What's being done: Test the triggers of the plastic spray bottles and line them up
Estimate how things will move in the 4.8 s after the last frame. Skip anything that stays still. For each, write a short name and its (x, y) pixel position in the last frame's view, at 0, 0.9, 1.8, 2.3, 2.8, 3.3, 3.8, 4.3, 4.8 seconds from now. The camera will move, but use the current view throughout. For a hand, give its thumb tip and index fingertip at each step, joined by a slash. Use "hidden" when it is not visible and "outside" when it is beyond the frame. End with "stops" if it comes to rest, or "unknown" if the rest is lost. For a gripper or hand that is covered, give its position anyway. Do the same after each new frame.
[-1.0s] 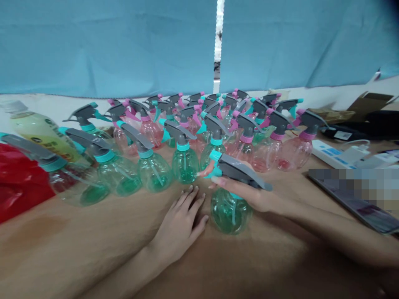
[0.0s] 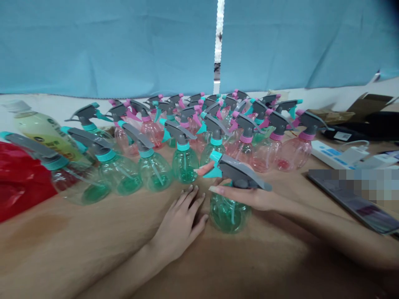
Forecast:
right hand: (213, 192)/(215, 189) (211, 182)/(208, 181) (213, 183)/(205, 174) (213, 181)/(202, 169) (213, 182)/(204, 171) (213, 182)/(203, 170) (212, 182)/(204, 172) (213, 181)/(207, 175) (215, 178)/(225, 186)

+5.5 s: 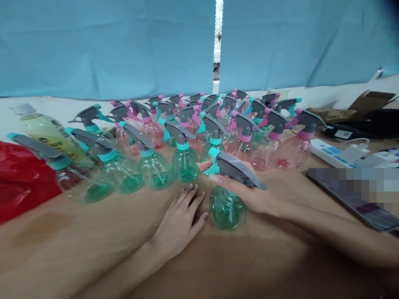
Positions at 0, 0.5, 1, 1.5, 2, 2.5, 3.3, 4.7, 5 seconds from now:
green spray bottle with grey and teal trigger: (230, 192) (230, 192) (230, 192) (231, 192) (233, 193) (216, 204) hidden (31, 197) (31, 197)
green spray bottle with grey and teal trigger: (71, 170) (71, 170) (71, 170) (71, 170) (71, 170) (71, 170) (71, 170) (66, 203) (98, 225)
left hand: (205, 213)/(204, 194) (205, 213)/(205, 193) (205, 214)/(204, 194) (205, 213)/(205, 194) (206, 215)/(208, 196) (220, 244)/(202, 195) unknown
right hand: (211, 180)/(207, 171) (211, 180)/(205, 171) (211, 180)/(206, 172) (212, 179)/(216, 179) (213, 174)/(221, 182) (193, 193)/(191, 185) outside (25, 187)/(35, 173) (62, 215)/(70, 195)

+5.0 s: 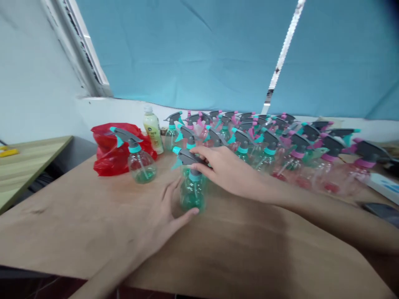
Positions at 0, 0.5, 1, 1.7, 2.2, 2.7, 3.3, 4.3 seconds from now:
green spray bottle with grey and teal trigger: (194, 181) (260, 191) (284, 188) (284, 185) stops
left hand: (193, 206)/(180, 179) (272, 216)/(257, 181) (300, 218)/(280, 177) (263, 215)/(257, 187) (254, 208)/(250, 189) stops
right hand: (194, 164)/(189, 157) (282, 199)/(268, 171) (286, 177)/(275, 164) (276, 170)/(269, 165) (274, 172)/(264, 164) (280, 168)/(274, 172) (282, 170)/(271, 167) (280, 173)/(271, 162)

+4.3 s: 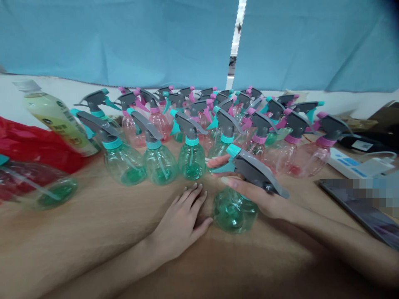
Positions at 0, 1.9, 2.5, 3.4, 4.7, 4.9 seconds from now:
right hand: (224, 185)/(216, 167) (226, 178)/(229, 186) (225, 182)/(218, 169) stops

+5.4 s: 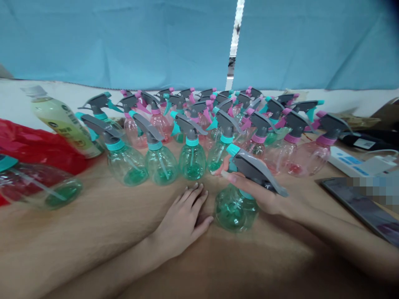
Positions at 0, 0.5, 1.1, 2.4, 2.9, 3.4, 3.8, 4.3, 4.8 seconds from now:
right hand: (224, 175)/(225, 179) (227, 174)/(229, 184) (224, 179)/(218, 171) (222, 179)/(217, 170) (224, 179)/(221, 172) (225, 175)/(232, 182) (225, 177)/(227, 182) (225, 181)/(219, 171) (225, 180)/(218, 170)

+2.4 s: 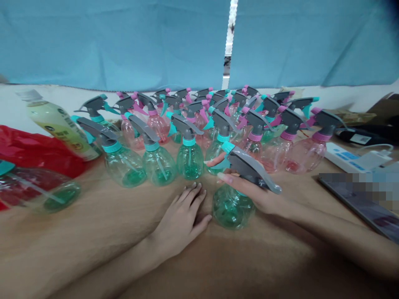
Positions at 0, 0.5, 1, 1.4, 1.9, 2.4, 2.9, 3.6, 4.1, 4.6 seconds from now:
left hand: (210, 216)/(206, 191) (210, 216)/(206, 192) (210, 216)/(206, 192) (209, 215)/(206, 192) (209, 215)/(207, 192) (209, 216)/(206, 192) (209, 215)/(207, 192) (210, 215)/(206, 192) (209, 214)/(206, 192) (201, 214)/(204, 192)
right hand: (218, 178)/(213, 169) (220, 178)/(217, 171) (220, 174)/(228, 181) (221, 176)/(223, 181) (221, 180)/(215, 170) (220, 179)/(214, 169) (221, 179)/(214, 170) (221, 178)/(225, 182) (222, 180)/(229, 183) (212, 179)/(205, 163)

